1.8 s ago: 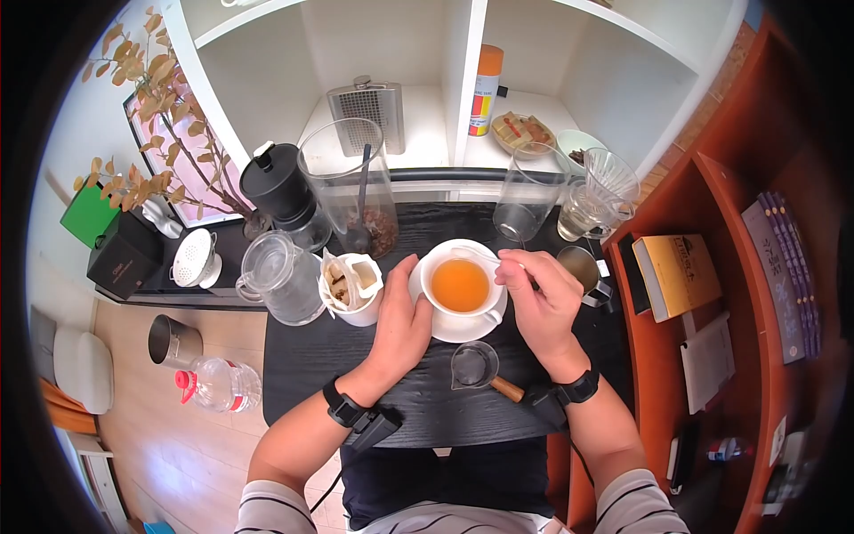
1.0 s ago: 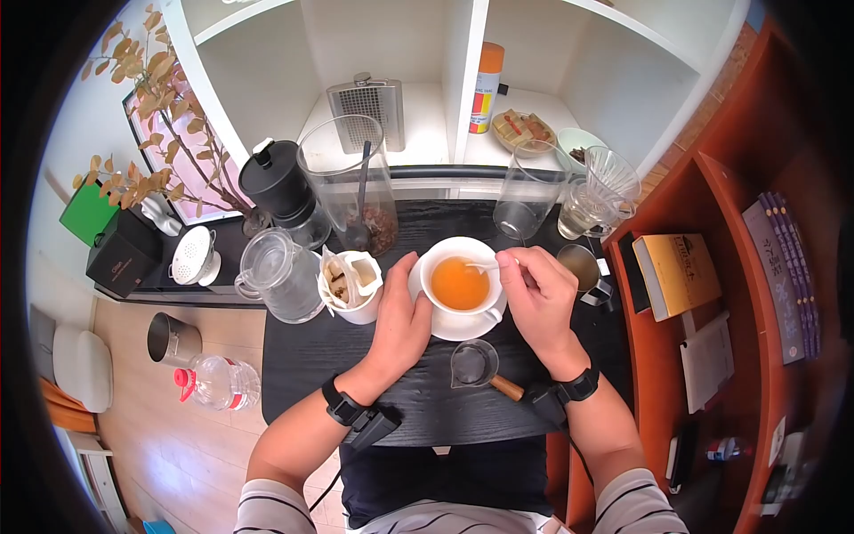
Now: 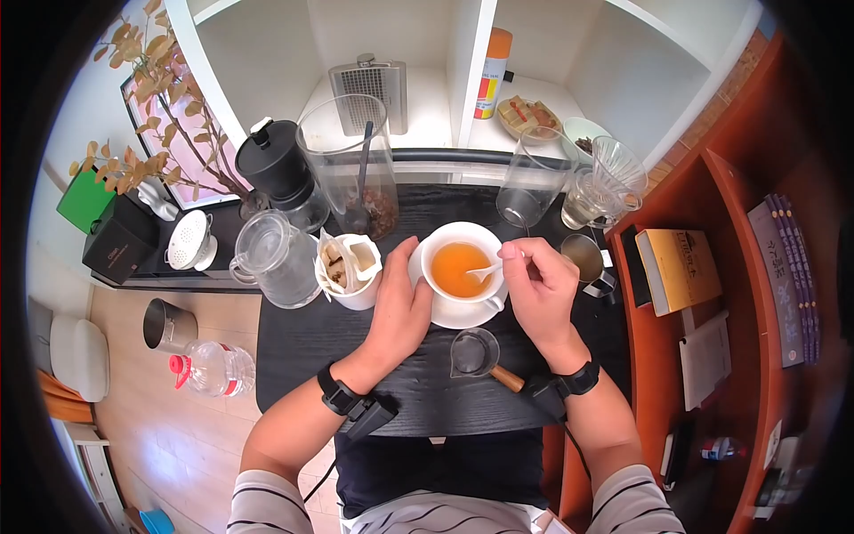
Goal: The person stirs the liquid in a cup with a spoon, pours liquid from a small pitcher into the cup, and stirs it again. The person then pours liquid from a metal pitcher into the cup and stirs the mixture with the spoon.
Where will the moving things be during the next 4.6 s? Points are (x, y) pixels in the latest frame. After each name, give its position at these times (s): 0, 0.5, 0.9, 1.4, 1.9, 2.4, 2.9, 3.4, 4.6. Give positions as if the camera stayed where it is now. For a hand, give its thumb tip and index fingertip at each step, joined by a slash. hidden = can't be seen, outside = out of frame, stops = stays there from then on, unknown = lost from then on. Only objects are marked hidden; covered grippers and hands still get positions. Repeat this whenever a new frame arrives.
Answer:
small white spoon: (490, 270) (489, 249) (490, 253) (485, 256) (480, 242) (485, 270) (481, 243) (474, 256) (483, 266)
right hand: (503, 248)/(506, 250) (510, 240)/(512, 234) (507, 239)/(509, 235) (498, 245)/(501, 242) (504, 246)/(504, 234) (496, 252)/(499, 253) (505, 243)/(505, 235) (492, 246)/(495, 242) (506, 267)/(505, 258)

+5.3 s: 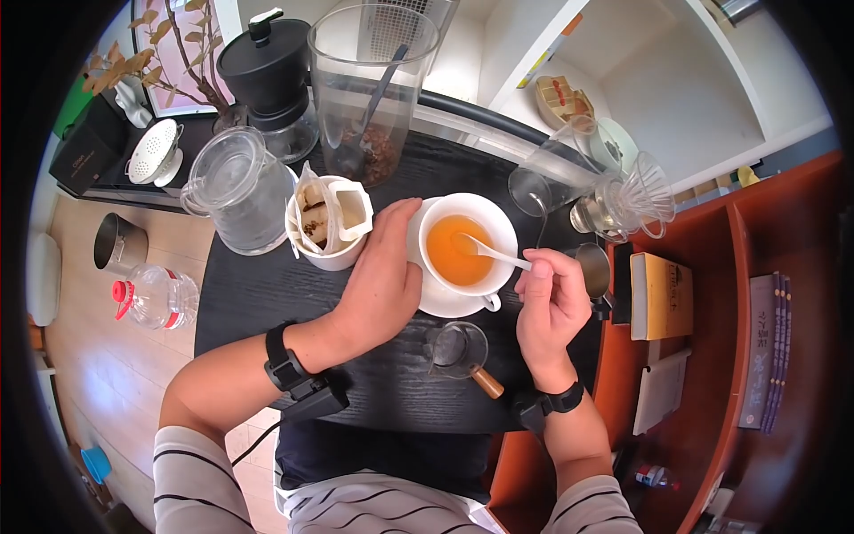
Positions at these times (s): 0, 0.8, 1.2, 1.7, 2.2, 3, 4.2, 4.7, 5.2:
small white spoon: (498, 255) (484, 253) (491, 234) (493, 236) (507, 233) (495, 247) (486, 246) (487, 259) (481, 255)
right hand: (534, 261)/(526, 251) (549, 242)/(528, 246) (557, 244)/(534, 239) (559, 251)/(536, 240) (570, 255)/(550, 242) (544, 250)/(528, 242) (555, 257)/(535, 249) (561, 263)/(539, 259) (541, 280)/(527, 267)

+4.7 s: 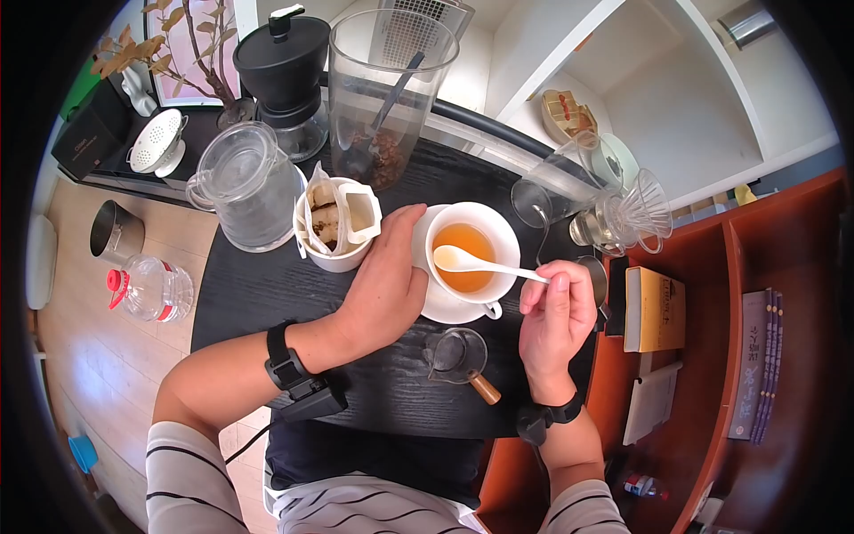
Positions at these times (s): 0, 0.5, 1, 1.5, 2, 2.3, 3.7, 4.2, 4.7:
small white spoon: (491, 267) (485, 263) (491, 253) (493, 248) (503, 241) (507, 248) (498, 239) (517, 239) (522, 270)
right hand: (562, 274)/(541, 269) (543, 290)/(529, 276) (534, 288)/(532, 271) (532, 284)/(533, 264) (532, 275)/(544, 260) (534, 272)/(547, 265) (552, 257)/(548, 244) (568, 260)/(567, 250) (576, 273)/(581, 265)

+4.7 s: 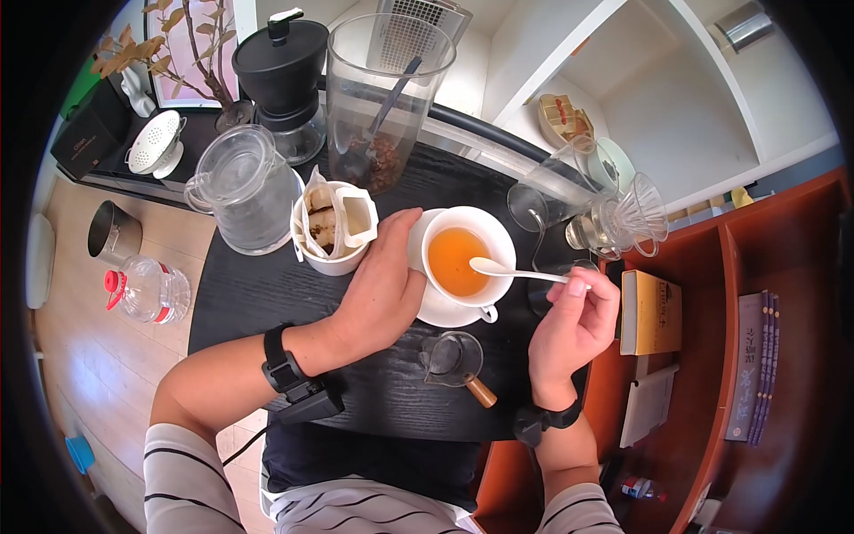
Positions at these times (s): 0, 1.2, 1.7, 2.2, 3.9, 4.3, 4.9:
small white spoon: (518, 274) (502, 241) (519, 241) (527, 248) (486, 263) (484, 263) (492, 276)
right hand: (571, 276)/(576, 269) (557, 260)/(552, 246) (571, 263)/(569, 250) (579, 267)/(579, 255) (535, 258)/(519, 276) (544, 256)/(524, 276) (555, 267)/(538, 283)

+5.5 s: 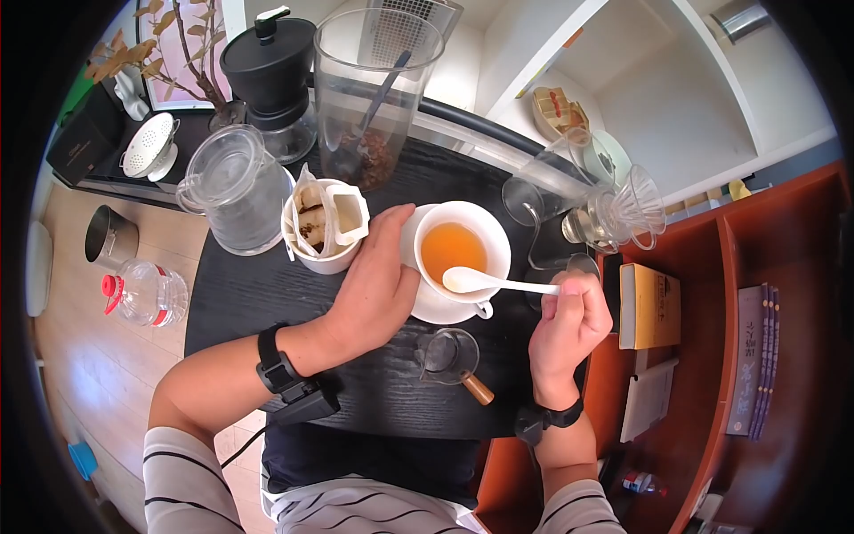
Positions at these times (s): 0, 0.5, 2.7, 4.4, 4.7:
small white spoon: (500, 283) (484, 263) (498, 236) (476, 257) (476, 257)
right hand: (567, 276)/(551, 293) (525, 265)/(516, 278) (539, 268)/(531, 258) (531, 254)/(510, 279) (534, 253)/(513, 277)

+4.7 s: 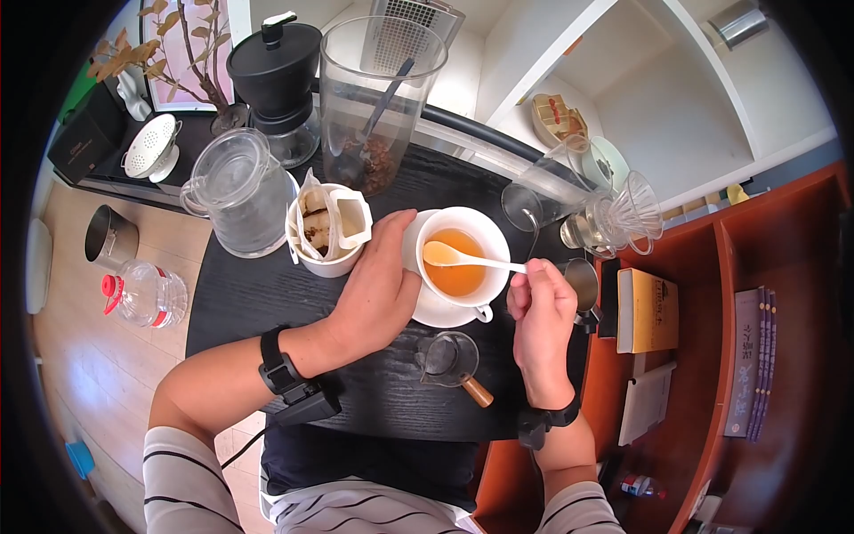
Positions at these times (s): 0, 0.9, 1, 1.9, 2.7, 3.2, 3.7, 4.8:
small white spoon: (476, 262) (504, 229) (507, 228) (477, 269) (513, 234) (518, 228) (492, 248) (504, 232)
right hand: (533, 258)/(512, 281) (560, 260)/(530, 258) (561, 261)/(532, 257) (529, 261)/(510, 281) (572, 259)/(543, 264) (575, 259)/(546, 259) (542, 267)/(526, 271) (558, 257)/(531, 259)

